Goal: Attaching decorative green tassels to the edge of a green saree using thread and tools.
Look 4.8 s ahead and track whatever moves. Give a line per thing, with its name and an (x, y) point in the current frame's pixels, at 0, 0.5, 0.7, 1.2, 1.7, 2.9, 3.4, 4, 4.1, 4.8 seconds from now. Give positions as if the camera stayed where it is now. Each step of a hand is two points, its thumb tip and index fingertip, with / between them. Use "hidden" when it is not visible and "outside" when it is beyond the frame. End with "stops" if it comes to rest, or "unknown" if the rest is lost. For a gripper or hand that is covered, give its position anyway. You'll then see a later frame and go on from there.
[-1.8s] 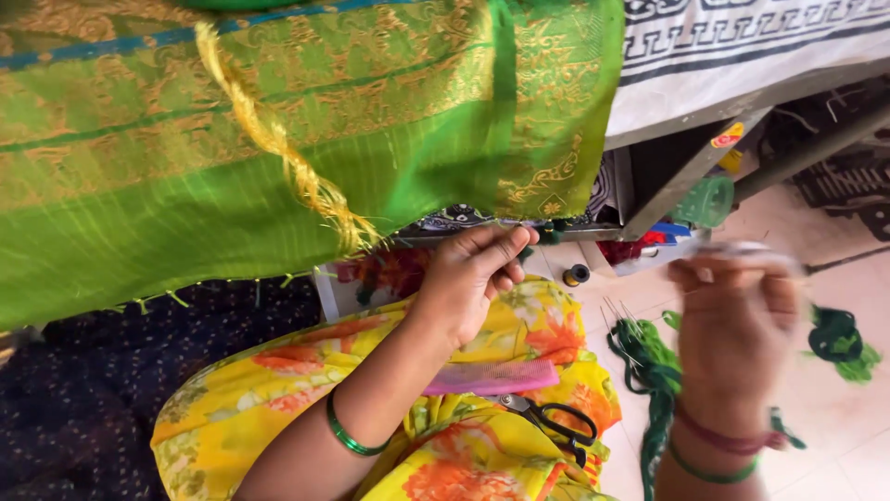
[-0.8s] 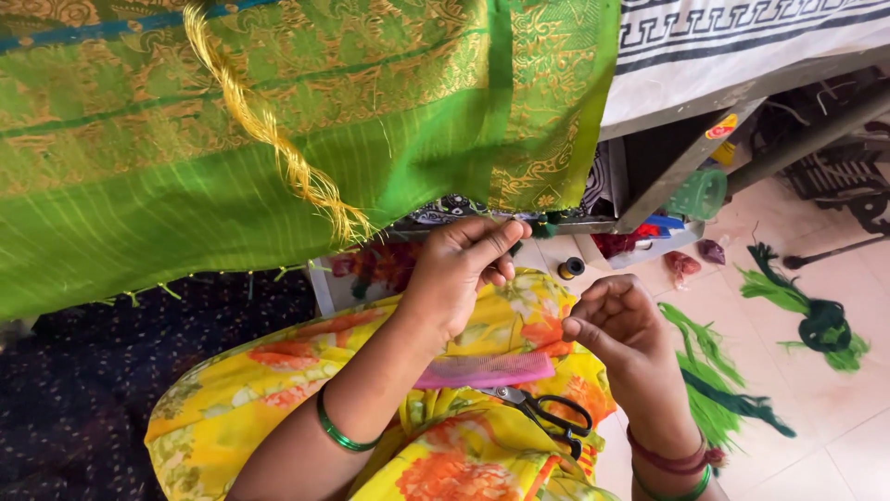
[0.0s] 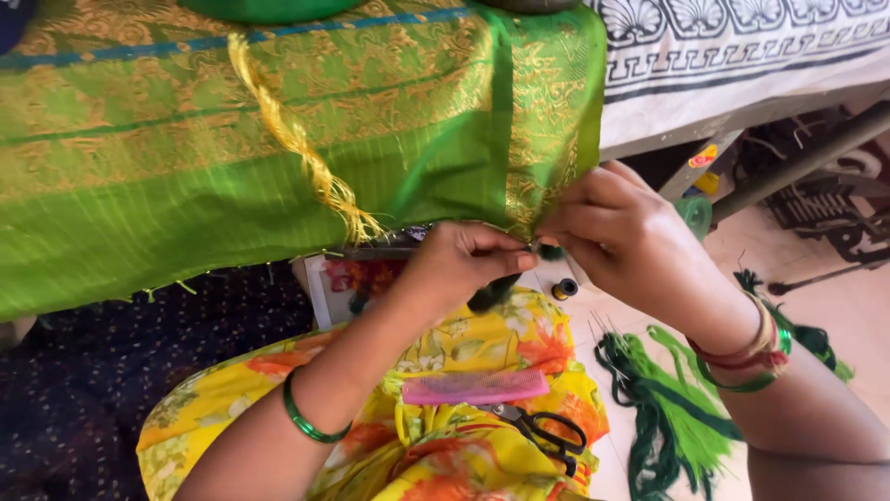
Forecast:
dark green tassel thread bundle: (492, 289) (467, 256) (474, 265) (488, 289) (464, 263) (466, 285) (489, 282) (517, 278) (522, 279) (528, 273)
green saree with gold border: (299, 150) (281, 142) (281, 147) (281, 153) (273, 154) (281, 150) (282, 151) (297, 152) (304, 156) (300, 148)
left hand: (531, 262)/(530, 260) (497, 243)/(501, 239) (494, 237)/(493, 227) (500, 255)/(505, 245) (496, 256)/(494, 245) (493, 254)/(495, 245) (491, 249)/(490, 236) (521, 259)/(520, 249) (523, 260)/(520, 248) (514, 257)/(499, 254)
right hand: (560, 239)/(549, 232) (495, 227)/(487, 217) (510, 214)/(504, 211) (514, 262)/(511, 242) (512, 238)/(493, 227) (543, 301)/(527, 294) (487, 220)/(488, 213) (546, 250)/(543, 243) (544, 253)/(541, 249) (528, 251)/(524, 252)

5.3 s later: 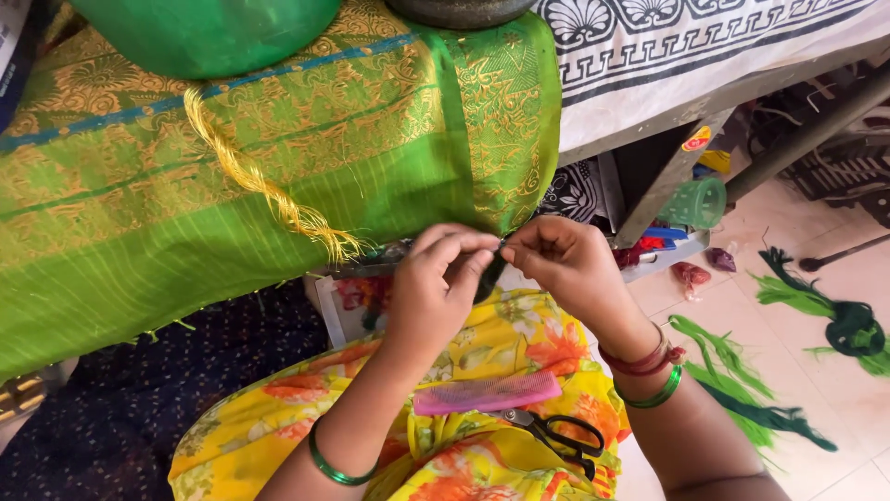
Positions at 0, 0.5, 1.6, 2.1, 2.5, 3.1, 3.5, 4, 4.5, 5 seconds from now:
dark green tassel thread bundle: (489, 278) (497, 276) (497, 268) (509, 282) (499, 254) (497, 274) (488, 283) (495, 251) (493, 259) (491, 267)
left hand: (489, 257)/(489, 252) (496, 266)/(488, 261) (488, 266)/(483, 263) (505, 288)/(504, 278) (497, 271)/(510, 247) (486, 259)/(476, 259) (479, 252)/(474, 256) (501, 274)/(497, 264) (472, 263)/(465, 258) (481, 269)/(477, 266)
right hand: (510, 256)/(509, 254) (504, 253)/(512, 250) (516, 264)/(504, 250) (526, 240)/(523, 234) (522, 273)/(522, 269) (530, 268)/(508, 256) (536, 268)/(513, 257) (518, 268)/(512, 260) (498, 273)/(478, 250) (514, 257)/(511, 245)

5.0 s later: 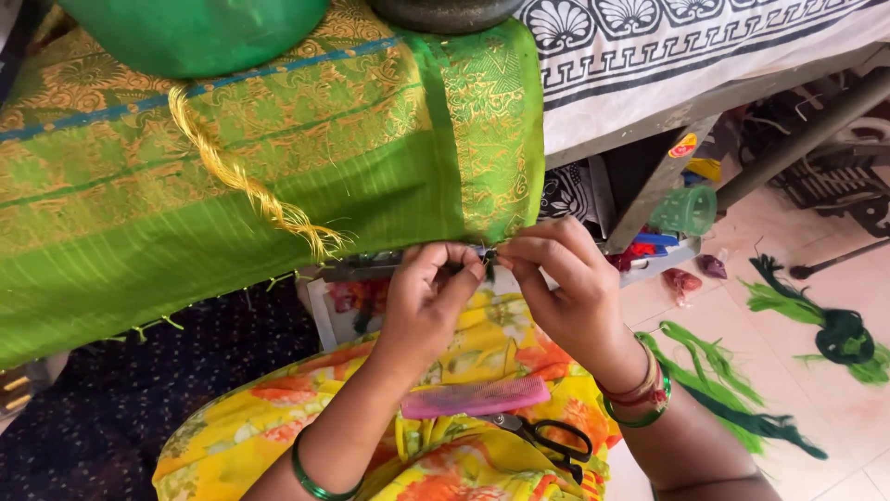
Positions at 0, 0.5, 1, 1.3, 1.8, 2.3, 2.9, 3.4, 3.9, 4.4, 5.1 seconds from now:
black-handled scissors: (537, 434) (537, 434) (537, 434) (537, 434) (537, 434) (537, 434) (537, 434) (555, 452) (599, 437) (575, 333) (646, 304)
dark green tassel thread bundle: (488, 267) (484, 293) (495, 287) (491, 279) (491, 279) (491, 279) (492, 268) (486, 282) (481, 295) (471, 300) (465, 258)
left hand: (479, 270)/(474, 267) (477, 271)/(470, 269) (495, 276)/(488, 270) (498, 278)/(490, 272) (486, 265)/(475, 264) (465, 250)/(458, 256) (483, 243)/(477, 244) (477, 221)/(473, 221) (472, 244)/(468, 244) (466, 248)/(463, 250) (491, 218)/(486, 223)
right hand: (510, 258)/(507, 246) (494, 278)/(481, 258) (518, 272)/(513, 261) (540, 267)/(545, 249) (535, 267)/(537, 266) (520, 270)/(523, 270) (530, 409)/(527, 402) (584, 488)/(569, 450) (609, 471)/(606, 460) (604, 385)/(609, 376) (648, 361)/(680, 348)

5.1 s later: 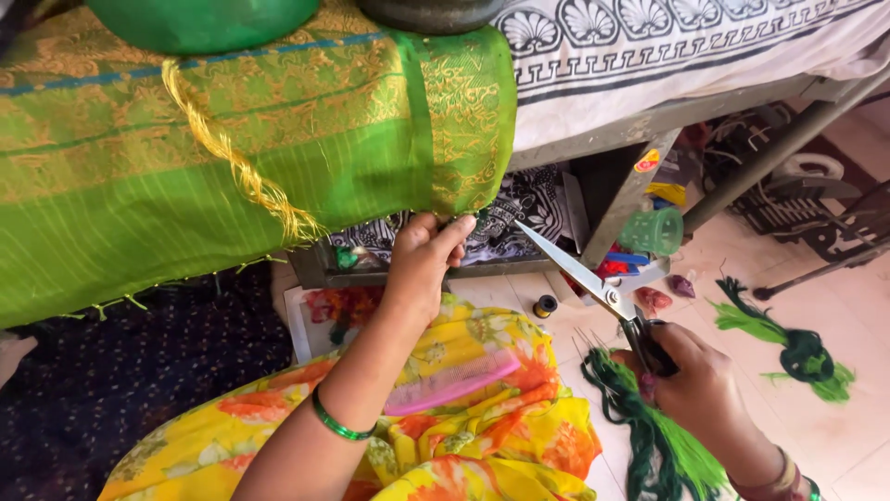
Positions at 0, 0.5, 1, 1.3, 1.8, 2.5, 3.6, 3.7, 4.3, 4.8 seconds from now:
black-handled scissors: (612, 299) (586, 290) (589, 279) (608, 285) (600, 273) (531, 241) (479, 422) stops
dark green tassel thread bundle: (445, 254) (442, 229) (447, 230) (445, 256) (459, 265) (458, 270) (409, 294) (400, 292) (362, 301) (370, 336)
green saree with gold border: (256, 156) (253, 153) (261, 151) (257, 158) (261, 177) stops
left hand: (472, 222)/(467, 227) (469, 227)/(466, 222) (477, 229)/(472, 220) (450, 223)/(440, 205) (461, 232)/(473, 238) (460, 242)/(471, 240) (427, 260)/(443, 270) (409, 261)/(429, 269) (340, 316)/(327, 301) (384, 359)/(380, 349)
right hand: (619, 361)/(648, 348) (605, 350)/(632, 330) (618, 339)/(637, 319) (630, 347)/(653, 316) (621, 341)/(650, 303) (566, 303)/(583, 255) (485, 382)/(472, 357) (441, 361)/(430, 335) (455, 305)/(451, 303) (409, 320)/(412, 312)

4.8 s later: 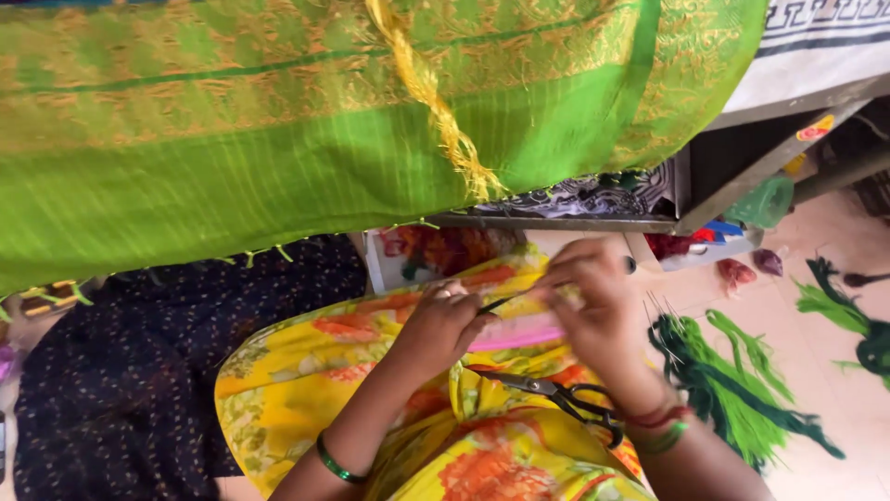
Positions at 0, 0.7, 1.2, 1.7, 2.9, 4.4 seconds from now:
pink comb: (515, 334) (515, 334) (601, 275) (708, 280) (626, 263) (558, 345)
dark green tassel thread bundle: (498, 302) (526, 260) (549, 225) (643, 286) (575, 302) (551, 307)
left hand: (484, 321)/(478, 309) (522, 319)/(526, 307) (561, 228)/(566, 218) (605, 297)/(610, 292) (532, 320)/(533, 324) (563, 320)/(560, 287)
right hand: (542, 290)/(551, 283) (536, 312)/(545, 283) (649, 323)/(638, 308) (682, 327)/(684, 323) (634, 304)/(639, 300) (571, 309)/(566, 293)

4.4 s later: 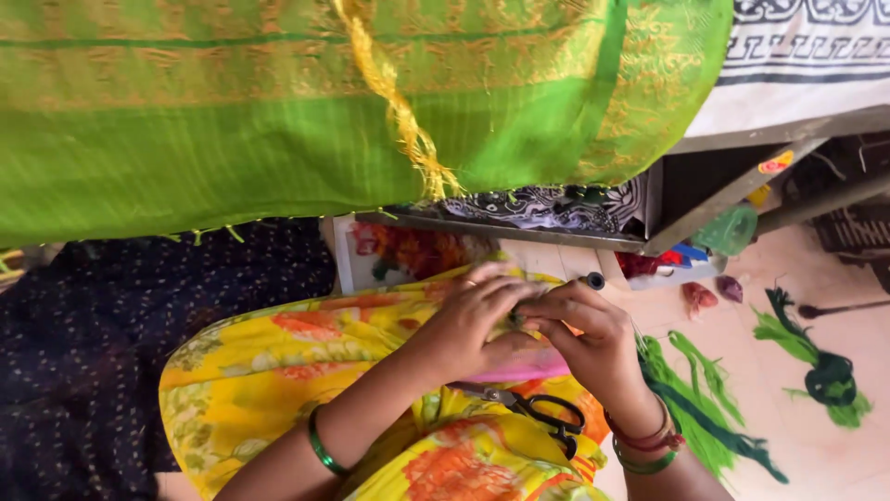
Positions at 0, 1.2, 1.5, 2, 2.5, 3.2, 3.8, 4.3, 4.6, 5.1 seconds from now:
dark green tassel thread bundle: (515, 319) (563, 303) (540, 288) (527, 265) (520, 271) (519, 268) (516, 268) (514, 268) (513, 268) hidden
green saree with gold border: (355, 104) (334, 106) (337, 114) (337, 130) stops
left hand: (525, 333)/(525, 300) (479, 217)/(481, 215) (487, 246)/(490, 237) (496, 275)/(493, 262) stops
right hand: (534, 322)/(530, 306) (595, 277)/(592, 267) (544, 271)/(542, 255) (548, 259)/(530, 242) (544, 258)/(528, 245) (538, 258)/(526, 243) stops

